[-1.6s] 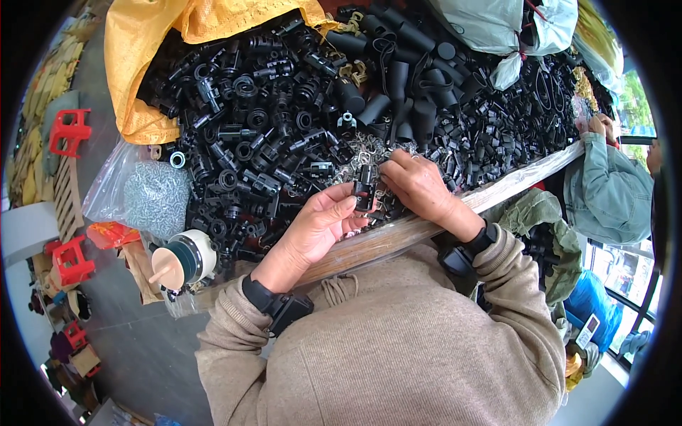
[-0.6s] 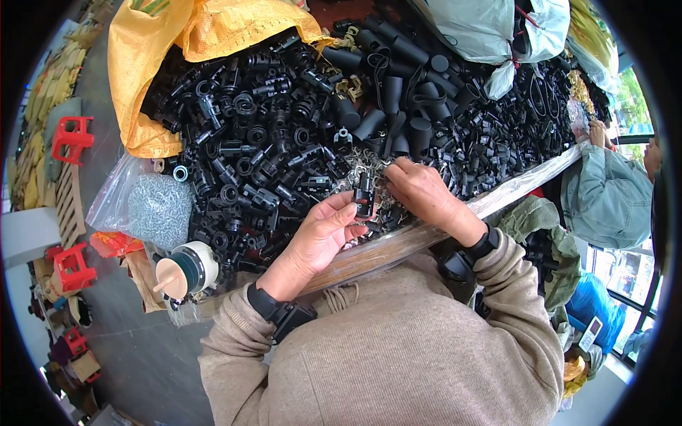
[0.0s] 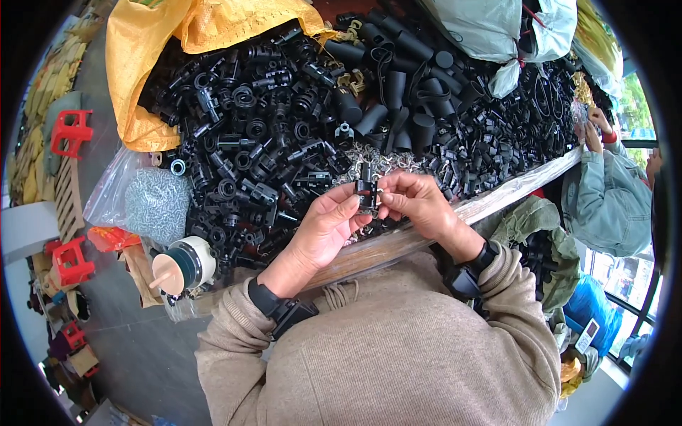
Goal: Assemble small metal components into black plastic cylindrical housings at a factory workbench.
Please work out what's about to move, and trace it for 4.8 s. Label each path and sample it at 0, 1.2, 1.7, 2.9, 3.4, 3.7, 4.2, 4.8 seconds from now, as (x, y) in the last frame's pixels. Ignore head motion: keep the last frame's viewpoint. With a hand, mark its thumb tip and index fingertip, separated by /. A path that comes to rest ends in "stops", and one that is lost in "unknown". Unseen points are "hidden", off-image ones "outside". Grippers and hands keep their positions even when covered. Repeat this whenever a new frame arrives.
black plastic inner mechanism body: (367, 189) (365, 190) (364, 187) (373, 200) (376, 205) (378, 208) (370, 209) (360, 204)
small silver metal clip: (380, 192) (387, 186) (380, 192) (384, 204) (382, 216) hidden hidden hidden
left hand: (355, 198)/(370, 186) (358, 204)/(375, 190) (354, 204)/(367, 186) (360, 211)/(374, 199) (362, 217)/(376, 208) (363, 216)/(375, 211) (361, 219)/(371, 211) (352, 216)/(361, 207)
right hand: (385, 194)/(376, 190) (395, 182)/(391, 192) (387, 185)/(385, 195) (387, 204)/(391, 207) (386, 217)/(395, 216) (387, 221)/(397, 220) (376, 210)/(387, 208) (366, 93)/(360, 84)

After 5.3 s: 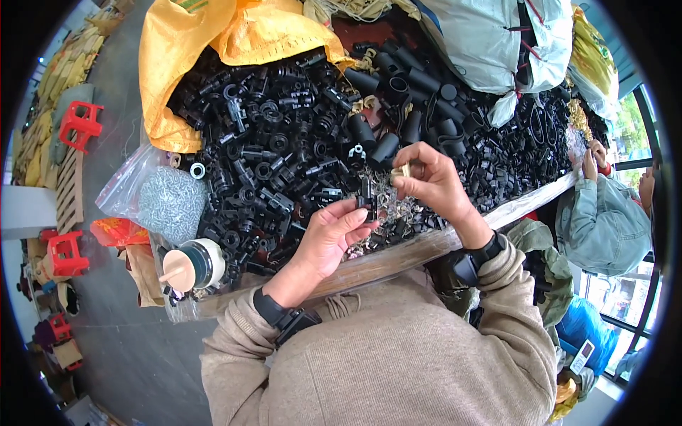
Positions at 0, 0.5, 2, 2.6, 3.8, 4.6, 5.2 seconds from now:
black plastic inner mechanism body: (367, 200) (373, 204) (368, 213) (380, 214) (375, 216) (380, 213) (366, 221)
beige plastic latch: (401, 173) (385, 208) (369, 221) (377, 221) (372, 224) (372, 213) hidden
small black plastic button: hidden hidden (434, 190) (390, 222) hidden hidden hidden
black cylindrical housing with strap: (429, 163) (429, 163) (429, 163) (429, 163) (430, 169) (416, 221) (398, 225)
left hand: (360, 213)/(369, 201) (368, 214)/(373, 205) (363, 222)/(369, 219) (375, 225)/(380, 217) (369, 221)/(377, 222) (368, 210)/(373, 202) (374, 223)/(374, 215)
right hand: (395, 181)/(397, 168) (395, 203)/(386, 201) (440, 195)/(437, 190) (393, 224)/(392, 211) (430, 181)/(440, 160) (422, 191)/(401, 201) (403, 195)/(385, 213)

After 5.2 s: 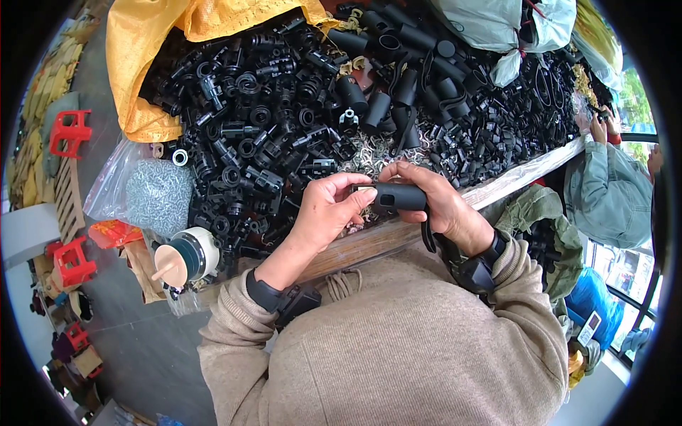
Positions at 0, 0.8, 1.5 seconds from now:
black cylindrical housing with strap: (400, 196) (401, 217) hidden
left hand: (373, 193)/(373, 184) (383, 193)/(376, 175) (326, 177)/(330, 165)
right hand: (403, 161)/(385, 181) (426, 236)/(368, 181) (544, 207)/(548, 199)

